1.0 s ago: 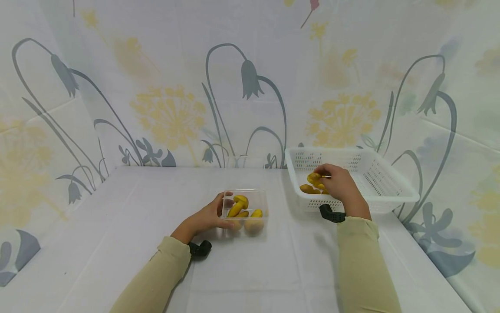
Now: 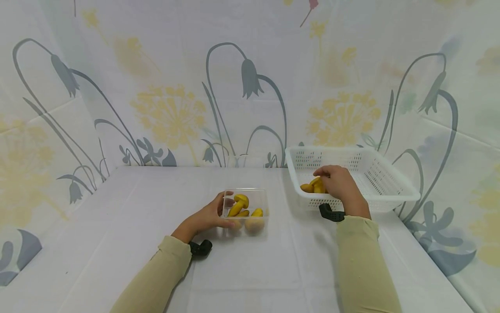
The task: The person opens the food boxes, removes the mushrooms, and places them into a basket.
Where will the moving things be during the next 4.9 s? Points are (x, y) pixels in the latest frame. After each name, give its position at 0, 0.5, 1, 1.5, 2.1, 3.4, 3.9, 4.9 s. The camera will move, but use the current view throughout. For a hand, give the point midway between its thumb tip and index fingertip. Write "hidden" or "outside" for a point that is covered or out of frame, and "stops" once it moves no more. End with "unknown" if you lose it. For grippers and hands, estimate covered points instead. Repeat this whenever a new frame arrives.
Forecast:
right hand: (320, 175) (307, 175) (297, 176) (283, 180) (268, 185) (245, 201) (244, 202) (243, 205)

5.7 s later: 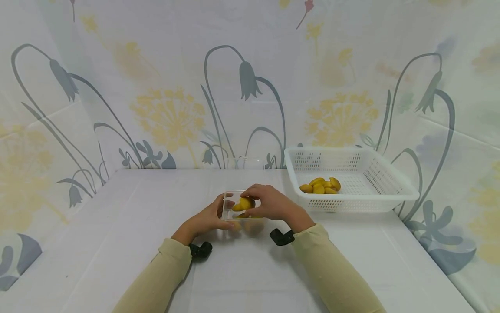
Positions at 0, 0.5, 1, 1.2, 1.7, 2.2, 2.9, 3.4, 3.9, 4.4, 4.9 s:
long-stemmed yellow toy mushroom: (244, 204) (249, 195) (261, 185) (266, 181) (285, 170) (306, 162) (316, 165) (322, 169) (328, 173) (334, 176) (334, 183)
right hand: (245, 205) (252, 194) (265, 184) (271, 180) (290, 169) (311, 161) (321, 163) (325, 167) (329, 171) (333, 175) (333, 179)

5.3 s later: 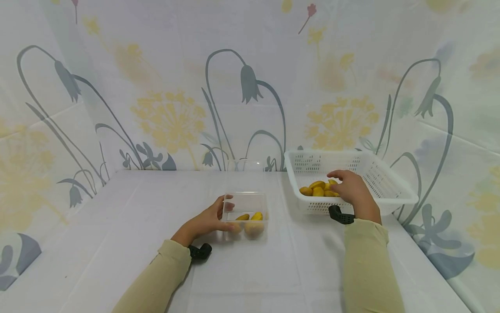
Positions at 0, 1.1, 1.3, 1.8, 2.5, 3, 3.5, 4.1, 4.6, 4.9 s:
right hand: (329, 180) (297, 174) (291, 175) (276, 183) (256, 194) (244, 205) (237, 212) (233, 216) (235, 220) (236, 221)

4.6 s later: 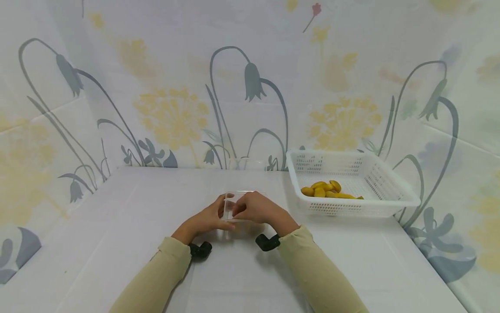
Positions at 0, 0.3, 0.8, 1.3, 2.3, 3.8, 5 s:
brown-capped yellow toy mushroom: hidden hidden (234, 220) (236, 217) (245, 210) (278, 194) (319, 179)
right hand: (236, 219) (237, 220) (239, 218) (240, 216) (247, 209) (279, 189) (323, 172)

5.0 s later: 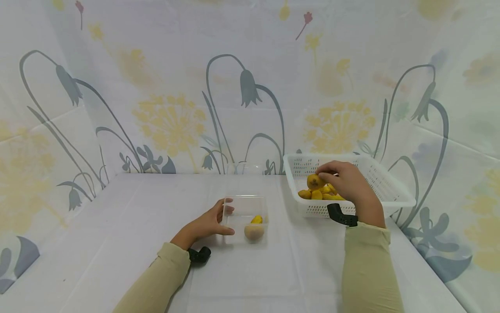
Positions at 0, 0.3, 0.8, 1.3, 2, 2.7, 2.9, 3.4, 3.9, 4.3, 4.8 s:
brown-capped yellow toy mushroom: (316, 181) (321, 181) (331, 183) (339, 188) (345, 193) (340, 194) stops
right hand: (319, 174) (325, 173) (335, 175) (341, 180) (344, 186) (338, 184) (333, 183) (321, 181) (307, 183) (292, 187) (281, 191)

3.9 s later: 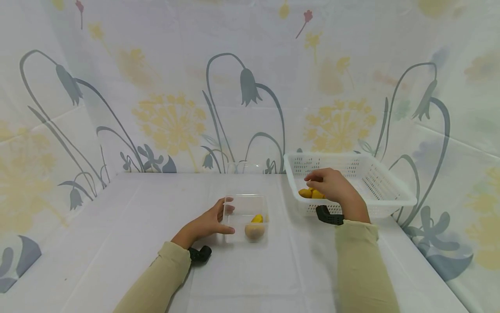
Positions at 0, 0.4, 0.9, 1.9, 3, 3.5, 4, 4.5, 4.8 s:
right hand: (308, 182) (293, 186) (281, 190) (263, 198) (249, 210) (248, 214) (248, 217) stops

